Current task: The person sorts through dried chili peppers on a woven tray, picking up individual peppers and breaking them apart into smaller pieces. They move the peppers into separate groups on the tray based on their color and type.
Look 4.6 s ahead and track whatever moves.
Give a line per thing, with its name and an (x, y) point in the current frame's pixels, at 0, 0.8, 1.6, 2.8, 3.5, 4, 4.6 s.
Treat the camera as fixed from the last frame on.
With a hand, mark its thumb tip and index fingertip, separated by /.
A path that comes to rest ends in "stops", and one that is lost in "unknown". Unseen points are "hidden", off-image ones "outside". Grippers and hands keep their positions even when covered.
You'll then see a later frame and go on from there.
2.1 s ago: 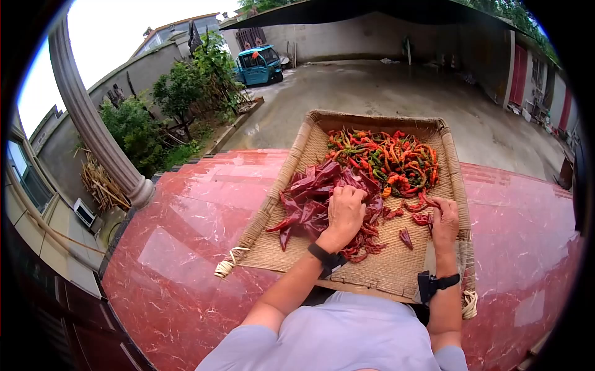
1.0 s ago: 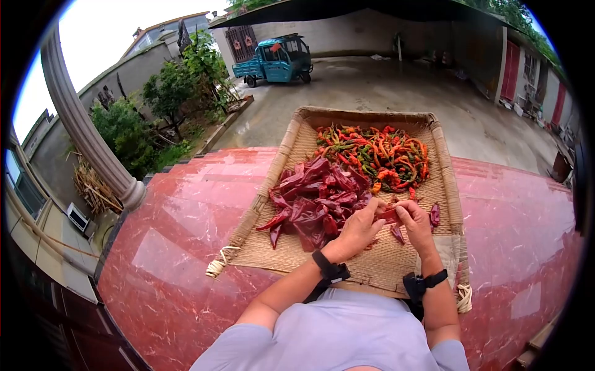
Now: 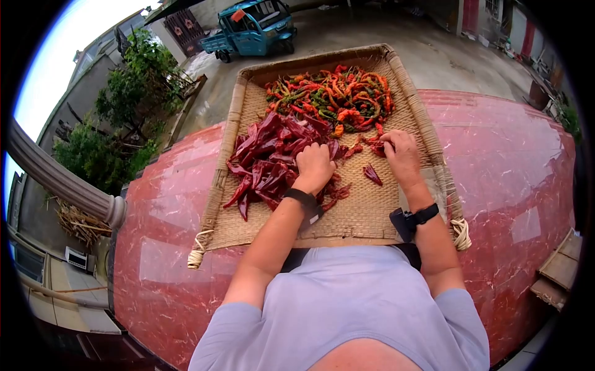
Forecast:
dried red chili pepper: hidden (360, 149) (358, 161) (389, 138) hidden hidden hidden
dried dark red chili pepper: hidden hidden hidden hidden (371, 143) (389, 138) hidden
left hand: (331, 161)/(323, 153) (348, 158)/(345, 144) (347, 157)/(348, 147) (317, 124)/(324, 114) (359, 150)/(361, 136) (311, 137)/(317, 131) (325, 132)/(326, 124)
right hand: (387, 143)/(386, 139) (368, 149)/(368, 142) (362, 154)/(359, 147) (394, 139)/(395, 129) (384, 140)/(380, 131) (398, 142)/(399, 132) (378, 143)/(380, 127)

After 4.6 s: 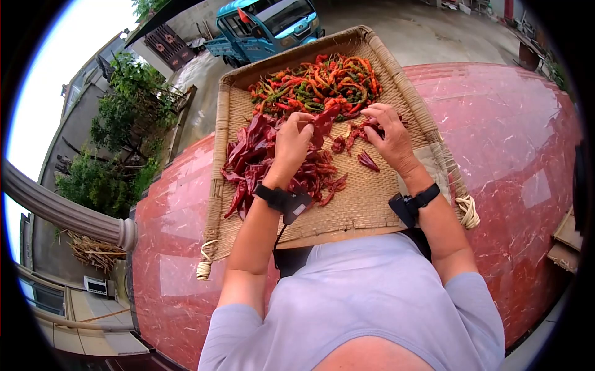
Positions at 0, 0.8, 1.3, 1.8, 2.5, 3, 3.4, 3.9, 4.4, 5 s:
dried red chili pepper: (324, 121) (351, 120) (383, 119) (383, 119) (383, 119) hidden hidden hidden hidden hidden
dried red chili pepper: hidden (342, 195) (347, 195) (350, 186) (343, 166) (378, 122) hidden hidden hidden hidden
dried dark red chili pepper: hidden hidden hidden hidden hidden (255, 128) (278, 122) (350, 127) (379, 116) hidden
left hand: (310, 126)/(310, 118) (331, 152)/(329, 150) (348, 185)/(338, 174) (348, 196)/(345, 180) (330, 154)/(329, 155) (259, 141)/(245, 129) (267, 132)/(261, 129) (324, 149)/(317, 135) (297, 154)/(298, 147) (276, 134)/(272, 132)
right hand: (367, 128)/(366, 112) (364, 129)/(359, 118) (349, 159)/(346, 145) (349, 167)/(341, 149) (343, 151)/(344, 142) (380, 122)/(385, 103) (364, 124)/(371, 101) (360, 122)/(361, 114) (384, 118)/(383, 108) (380, 120)/(377, 111)

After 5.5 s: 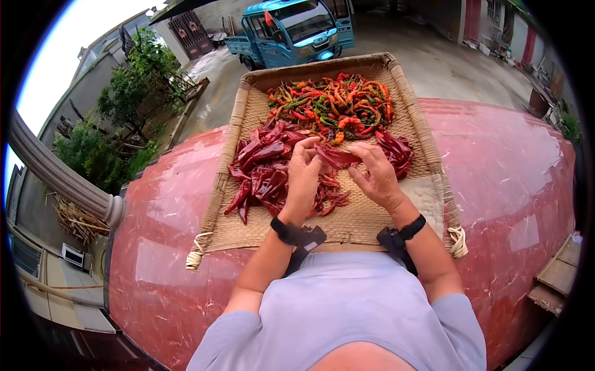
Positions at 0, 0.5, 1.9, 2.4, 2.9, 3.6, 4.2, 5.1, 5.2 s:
dried red chili pepper: (336, 156) (354, 158) hidden hidden hidden hidden hidden hidden hidden
dried red chili pepper: hidden (314, 164) (344, 159) hidden hidden hidden hidden hidden hidden
dried dark red chili pepper: hidden hidden hidden hidden (350, 165) (384, 147) hidden hidden hidden
dried red chili pepper: hidden hidden hidden hidden hidden hidden (349, 160) (386, 147) hidden
left hand: (323, 149)/(320, 140) (307, 167)/(306, 161) (329, 161)/(329, 156) (310, 167)/(312, 161) (347, 168)/(347, 161) (293, 142)/(294, 137) (338, 160)/(339, 156) (311, 185)/(312, 168) (315, 179)/(318, 159)
right hand: (351, 168)/(351, 148) (362, 164)/(358, 155) (359, 162)/(359, 148) (385, 154)/(378, 148) (356, 164)/(353, 156) (380, 153)/(380, 150) (359, 160)/(360, 142) (389, 144)/(387, 136) (382, 147)/(380, 138)

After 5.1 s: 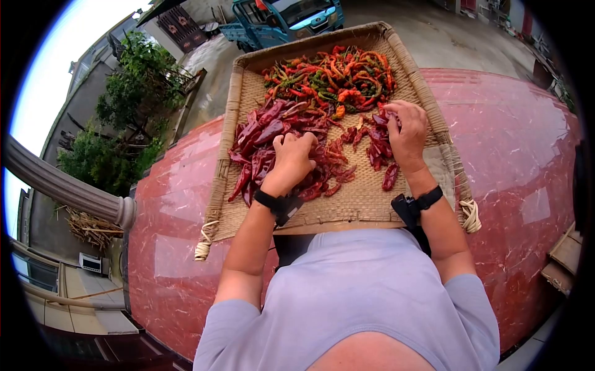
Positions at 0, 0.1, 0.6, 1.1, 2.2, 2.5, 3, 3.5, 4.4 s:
broad dried red chili pepper: hidden hidden (345, 156) (354, 155) (373, 148) (373, 148) hidden hidden hidden
dried red chili pepper: hidden hidden hidden hidden hidden hidden (339, 167) (370, 143) hidden
left hand: (313, 163)/(313, 145) (317, 156)/(318, 135) (344, 143)/(339, 129) (355, 156)/(357, 152) (316, 187)/(314, 168) (309, 195)/(310, 185) (335, 177)/(335, 170) (284, 184)/(285, 172) (299, 165)/(308, 154)
right hand: (392, 114)/(388, 106) (384, 117)/(380, 108) (353, 145)/(350, 128) (393, 116)/(394, 110) (390, 116)/(385, 111) (386, 118)/(381, 113) (340, 174)/(330, 147) (365, 139)/(361, 130) (363, 142)/(361, 137)

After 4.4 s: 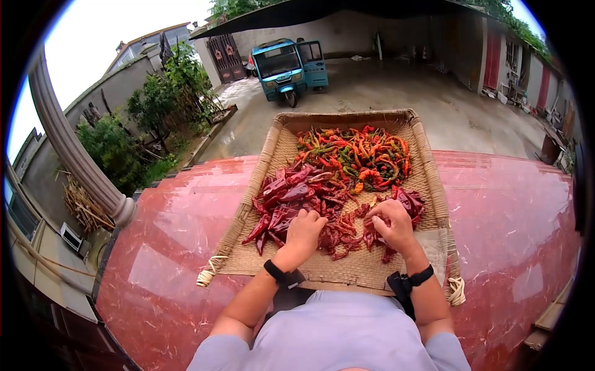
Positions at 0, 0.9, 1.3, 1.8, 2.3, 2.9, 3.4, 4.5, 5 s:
dried red chili pepper: hidden (355, 222) (389, 211) hidden hidden hidden hidden hidden hidden
dried dark red chili pepper: hidden hidden hidden hidden (355, 225) (395, 198) hidden hidden hidden
left hand: (316, 228)/(326, 220) (354, 228)/(353, 214) (323, 246)/(325, 233) (312, 230)/(316, 216) (353, 221)/(349, 216) (298, 228)/(293, 216) (297, 236)/(291, 229) (306, 236)/(303, 231) (351, 229)/(350, 217)
right hand: (375, 220)/(374, 214) (359, 228)/(357, 217) (387, 209)/(388, 204) (387, 207)/(386, 202) (359, 232)/(352, 215) (406, 204)/(400, 191) (394, 204)/(389, 196) (398, 201)/(401, 189) (354, 230)/(351, 214)

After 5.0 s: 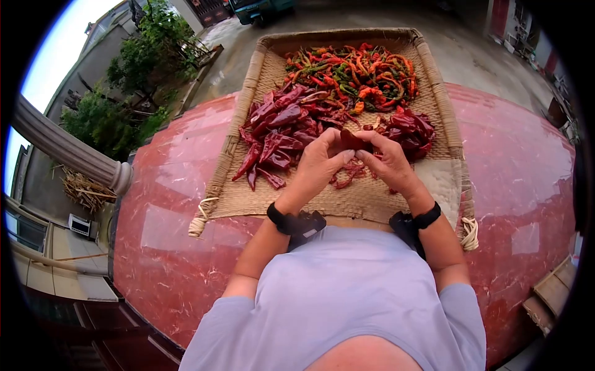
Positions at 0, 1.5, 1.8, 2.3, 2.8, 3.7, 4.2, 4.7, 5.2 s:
broad dried dark red chili pepper: (351, 141) (417, 121) hidden hidden hidden hidden hidden hidden hidden
broad dried red chili pepper: hidden hidden hidden hidden hidden hidden (282, 129) (382, 137) (313, 157)
left hand: (353, 152)/(351, 139) (306, 146)/(306, 129) (303, 131)/(293, 120) (307, 149)/(313, 133) (331, 131)/(330, 115) (297, 157)/(301, 152) (314, 143)/(312, 134) (356, 151)/(361, 132) (311, 142)/(310, 129)
right hand: (357, 155)/(352, 135) (412, 116)/(417, 109) (410, 119)/(411, 110) (411, 121)/(411, 110) (404, 121)/(401, 113) (428, 143)/(427, 110) outside unknown

